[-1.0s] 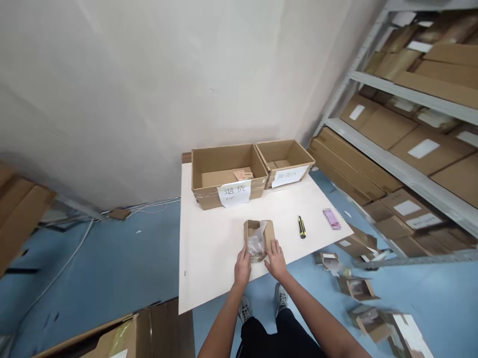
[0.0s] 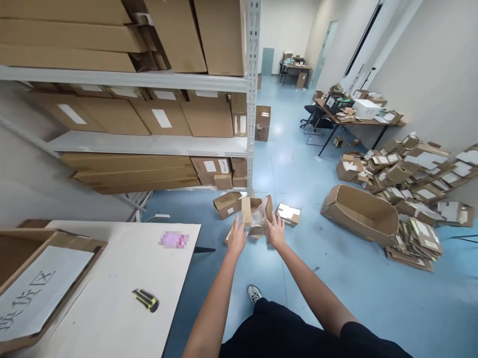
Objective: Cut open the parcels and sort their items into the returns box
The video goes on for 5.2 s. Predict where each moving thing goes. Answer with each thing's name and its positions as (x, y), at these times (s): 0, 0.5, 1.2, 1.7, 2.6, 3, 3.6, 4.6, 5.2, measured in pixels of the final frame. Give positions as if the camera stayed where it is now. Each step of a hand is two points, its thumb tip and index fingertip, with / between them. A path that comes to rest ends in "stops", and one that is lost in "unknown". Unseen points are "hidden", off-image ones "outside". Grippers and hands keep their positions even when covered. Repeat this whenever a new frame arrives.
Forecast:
small open cardboard box with plastic wrap: (257, 215) (273, 228) hidden hidden hidden hidden hidden hidden hidden
left hand: (243, 232)/(246, 220) (221, 247)/(220, 233) outside unknown
right hand: (266, 231)/(264, 221) (241, 235)/(236, 224) outside unknown

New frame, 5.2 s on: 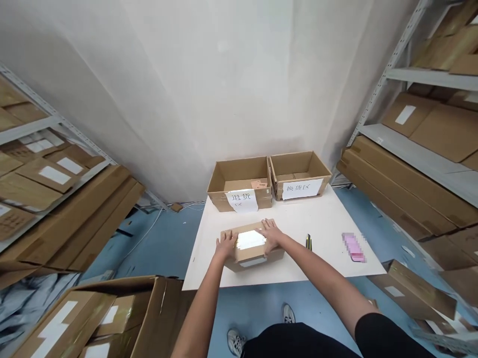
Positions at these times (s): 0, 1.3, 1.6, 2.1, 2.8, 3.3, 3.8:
taped cardboard parcel with white labels: (251, 245) (271, 231) (272, 232) (274, 232) (269, 237) stops
black and yellow utility knife: (308, 243) (309, 237) (306, 247) (298, 210) (267, 216) (266, 216) (270, 222)
left hand: (236, 263)/(238, 233) (277, 235)/(267, 218) (279, 239)/(268, 220) (281, 238)/(270, 220) (267, 240)/(258, 217) (265, 238)/(259, 216) (263, 236)/(259, 216)
right hand: (266, 257)/(255, 228) (307, 239)/(310, 233) (307, 252)/(311, 245) (296, 218)/(297, 209) (267, 219)/(264, 209) (266, 223)/(265, 213) (268, 234)/(268, 221)

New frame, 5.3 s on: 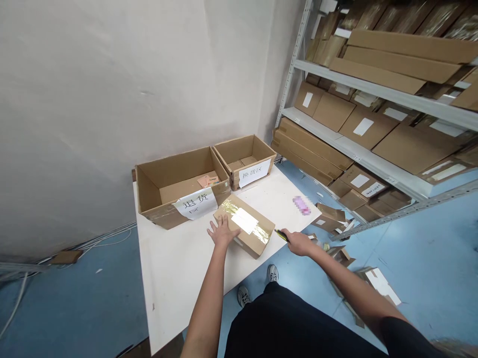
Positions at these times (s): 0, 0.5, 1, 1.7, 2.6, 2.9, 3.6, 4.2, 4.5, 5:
taped cardboard parcel with white labels: (245, 225) (243, 223) (234, 231) (233, 230) (233, 231) (233, 231) (229, 227) (237, 227) (234, 230) (235, 232)
black and yellow utility knife: (282, 236) (269, 212) (261, 201) (264, 211) (267, 213) (271, 218) (252, 204) (260, 221) (258, 202) (268, 212)
left hand: (241, 229)/(226, 216) (229, 219)/(216, 211) (230, 238)/(219, 230) (236, 236)/(229, 224) (236, 236)/(229, 224) (236, 236)/(228, 225) (225, 237)/(218, 233) (230, 247)/(241, 219) (249, 242)/(236, 223) (250, 239)/(239, 227)
right hand: (290, 244)/(282, 233) (261, 223)/(272, 209) (259, 202)/(261, 201) (264, 213)/(262, 208) (266, 218)/(264, 215) (271, 224)/(269, 219) (242, 213)/(254, 200) (252, 232)/(260, 218) (252, 217)/(257, 199) (270, 215)/(265, 207)

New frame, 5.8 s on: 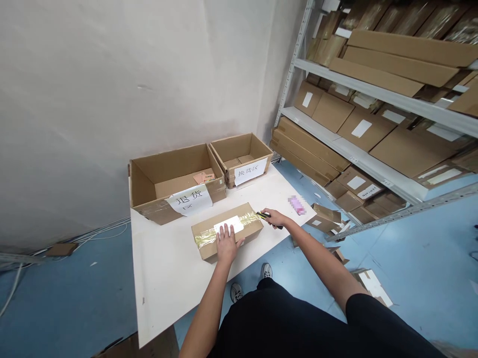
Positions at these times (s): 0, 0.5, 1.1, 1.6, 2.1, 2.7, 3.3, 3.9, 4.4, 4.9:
taped cardboard parcel with white labels: (227, 231) (227, 232) (228, 230) (260, 222) (241, 229) (210, 244) (177, 261) (177, 262) (174, 264) (186, 255)
black and yellow utility knife: (264, 216) (266, 223) (264, 221) (267, 194) (260, 212) (237, 233) (213, 256) (229, 250) (227, 248) (207, 247)
left hand: (242, 237)/(232, 225) (244, 239)/(233, 227) (225, 227)/(214, 217) (257, 236)/(251, 227) (218, 245)/(213, 242) (207, 263)/(198, 256) (152, 281)/(154, 248) (166, 268)/(169, 237) (162, 274)/(165, 237) (179, 259)/(155, 246)
right hand: (265, 221)/(261, 214) (267, 230)/(264, 223) (254, 224)/(266, 215) (261, 193)/(263, 198) (256, 206)/(253, 211) (231, 228)/(231, 230) (203, 251)/(207, 255) (220, 245)/(224, 248) (215, 246)/(219, 248) (198, 246)/(196, 242)

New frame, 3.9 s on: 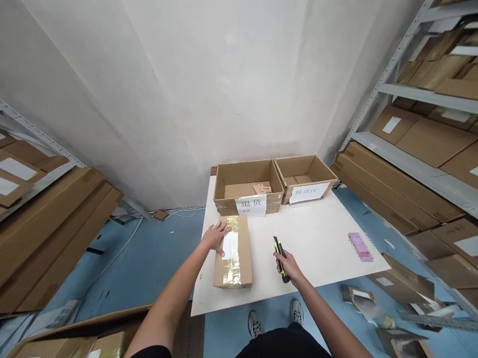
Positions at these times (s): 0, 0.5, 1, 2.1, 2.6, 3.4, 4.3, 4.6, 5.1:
taped cardboard parcel with white labels: (233, 251) (231, 251) (242, 248) (283, 241) (279, 240) (277, 239) (281, 234) stops
black and yellow utility knife: (281, 260) (279, 257) (260, 248) (269, 219) (264, 220) (278, 227) (324, 238) (311, 219) (319, 233)
left hand: (226, 252)/(231, 228) (223, 255)/(229, 227) (237, 249)/(222, 230) (282, 239)/(263, 222) (280, 239)/(263, 224) (276, 239)/(263, 223) (276, 233)/(263, 222) (282, 240)/(265, 233) (293, 245)/(284, 229)
right hand: (274, 251)/(276, 255) (269, 250)/(271, 254) (254, 244)/(252, 240) (269, 221)/(265, 215) (265, 221)/(261, 215) (283, 239)/(276, 229) (317, 239)/(323, 230) (302, 223)/(311, 214) (317, 230)/(313, 222)

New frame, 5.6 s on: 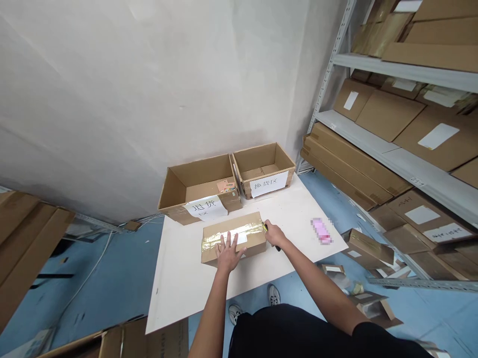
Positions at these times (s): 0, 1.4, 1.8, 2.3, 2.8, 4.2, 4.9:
taped cardboard parcel with white labels: (234, 239) (238, 232) (239, 232) (245, 237) (247, 233) stops
black and yellow utility knife: (270, 235) (259, 215) (261, 226) (277, 218) (284, 223) (284, 229) (287, 241)
left hand: (245, 247)/(237, 234) (229, 247)/(224, 238) (233, 235)/(230, 226) (245, 256)/(243, 230) (264, 247)/(247, 224) (259, 243)/(249, 227) (259, 244)/(249, 228)
right hand: (266, 234)/(263, 227) (248, 215)/(259, 204) (250, 240)/(260, 219) (267, 222)/(275, 208) (278, 218)/(280, 214) (278, 223)/(276, 221) (280, 234)/(280, 233)

